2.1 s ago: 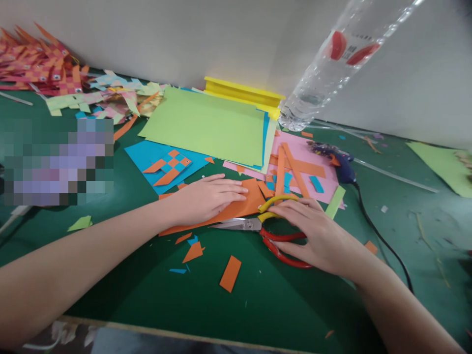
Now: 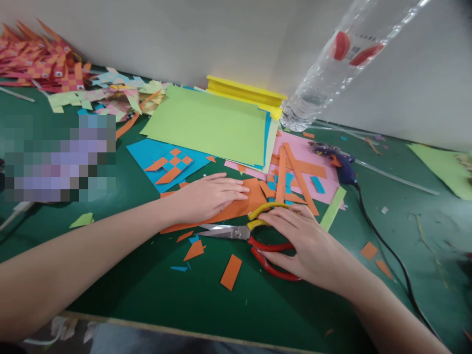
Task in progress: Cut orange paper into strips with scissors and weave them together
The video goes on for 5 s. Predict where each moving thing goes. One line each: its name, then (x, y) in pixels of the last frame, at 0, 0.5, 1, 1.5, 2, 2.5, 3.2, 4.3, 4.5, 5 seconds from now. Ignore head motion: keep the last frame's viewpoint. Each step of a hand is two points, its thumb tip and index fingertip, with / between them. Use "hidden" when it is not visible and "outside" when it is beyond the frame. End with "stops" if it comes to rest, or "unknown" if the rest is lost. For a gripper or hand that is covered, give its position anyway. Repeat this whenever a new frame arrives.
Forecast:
scissors with red and yellow handles: (256, 235) (250, 236) (247, 234) (247, 239) (243, 239) (236, 241) (227, 244) (223, 246) (220, 254) (261, 238)
long orange paper sheet: (236, 205) (236, 205) (236, 205) (236, 205) (236, 205) (236, 205) (236, 205) (236, 205) (236, 205) (225, 203)
left hand: (232, 200)/(247, 200) (230, 199)/(247, 200) (231, 200)/(247, 200) (232, 199)/(246, 200) (230, 199)/(247, 199) (230, 199)/(246, 199) (231, 200)/(247, 199) (232, 200)/(248, 199) (231, 200)/(247, 200) (223, 180)/(239, 184)
right hand: (262, 247)/(258, 222) (256, 246)/(252, 222) (254, 249)/(249, 221) (256, 251)/(248, 224) (253, 252)/(245, 225) (242, 255)/(240, 226) (233, 259)/(231, 229) (230, 264)/(227, 235) (230, 269)/(225, 240) (271, 246)/(259, 223)

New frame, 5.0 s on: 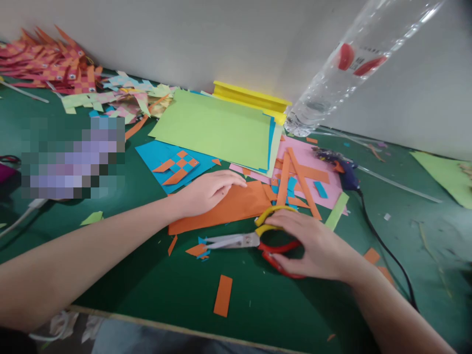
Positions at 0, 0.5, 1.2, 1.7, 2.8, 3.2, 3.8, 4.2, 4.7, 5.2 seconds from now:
scissors with red and yellow handles: (265, 241) (305, 183) (305, 187) stops
left hand: (229, 183)/(245, 187) (234, 199)/(245, 198) (230, 187)/(240, 187) (229, 186)/(236, 185) (229, 194)/(240, 184) stops
right hand: (275, 250)/(264, 227) (302, 194)/(310, 181) (256, 231)/(248, 226) (243, 210)/(236, 194) (240, 212)/(236, 191) (243, 207)/(239, 189) stops

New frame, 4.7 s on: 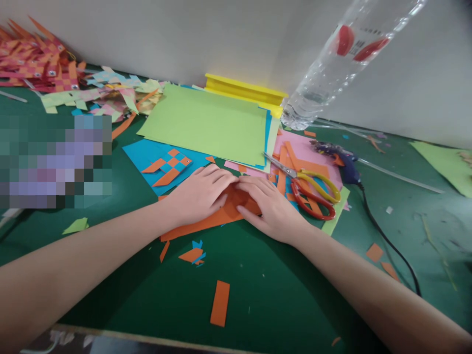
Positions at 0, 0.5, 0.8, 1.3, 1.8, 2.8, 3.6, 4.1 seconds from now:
right hand: (239, 207)/(233, 190) (239, 207)/(233, 190) (239, 207)/(233, 192) (238, 208)/(235, 189) (248, 198)/(241, 192) (235, 220)/(232, 192) (248, 216)/(230, 192) (248, 214)/(231, 194)

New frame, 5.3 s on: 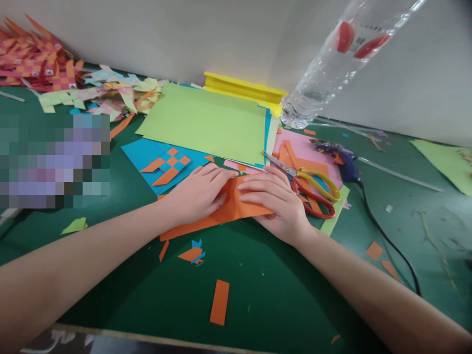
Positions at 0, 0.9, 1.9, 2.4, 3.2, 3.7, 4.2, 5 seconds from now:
long orange paper sheet: (232, 202) (235, 199) (252, 181) (233, 175) (224, 182) (213, 158) (216, 155) (222, 156)
left hand: (225, 192)/(234, 179) (225, 191)/(235, 181) (229, 192)/(233, 190) (233, 200)/(238, 182) (239, 207)/(240, 160) (229, 174)/(235, 179) (228, 163)/(231, 175) (227, 163)/(212, 182)
right hand: (247, 202)/(240, 203) (256, 194)/(246, 196) (275, 168)/(275, 169) (268, 174)/(265, 178) (258, 183)/(254, 169) (251, 193)/(248, 183) (250, 196)/(244, 186) (252, 219)/(241, 191)

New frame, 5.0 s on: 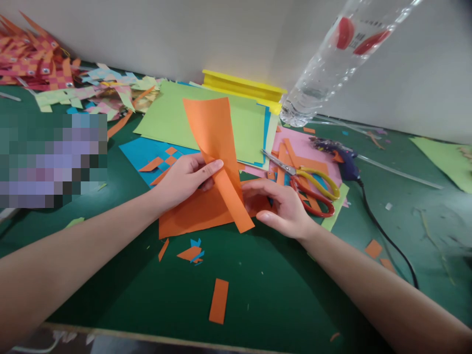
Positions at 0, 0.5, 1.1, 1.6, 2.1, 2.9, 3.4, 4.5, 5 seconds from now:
long orange paper sheet: (221, 154) (210, 147) (210, 146) (210, 144) (214, 144) (215, 142) (216, 143) (214, 140) (212, 137)
left hand: (226, 161)/(211, 180) (220, 155)/(217, 171) (221, 157)/(214, 182) (222, 156)/(220, 184) (224, 155)/(221, 181) (224, 161)/(221, 185) (225, 163)/(221, 186) (231, 169)/(225, 193) (229, 172)/(227, 196)
right hand: (251, 217)/(240, 190) (255, 212)/(251, 171) (248, 197)/(255, 173) (250, 196)/(250, 189) (246, 200)/(245, 188) (244, 201)/(243, 192) (244, 202)/(242, 192) (252, 195)/(248, 187) (247, 202)/(240, 201)

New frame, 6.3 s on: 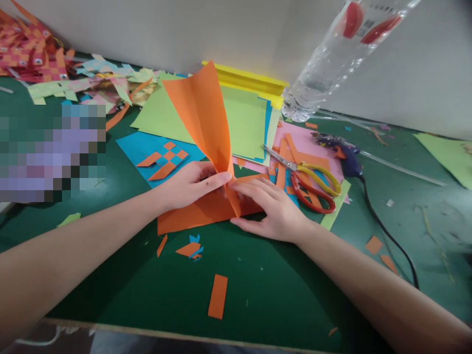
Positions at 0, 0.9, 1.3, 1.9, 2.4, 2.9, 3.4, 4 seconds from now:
long orange paper sheet: (211, 133) (214, 133) (215, 136) (215, 133) (237, 130) (293, 159) (288, 159) (301, 171)
left hand: (234, 175)/(226, 191) (236, 186)/(230, 188) (232, 181)/(223, 189) (228, 180)/(221, 190) (230, 188)/(223, 193) (226, 207)/(222, 213) (234, 201)/(224, 203) (237, 191)/(233, 186)
right hand: (232, 219)/(229, 190) (234, 214)/(227, 196) (235, 214)/(226, 195) (243, 201)/(234, 188) (243, 198)/(237, 186) (242, 208)/(237, 188) (251, 186)/(253, 179) (259, 178)/(260, 176)

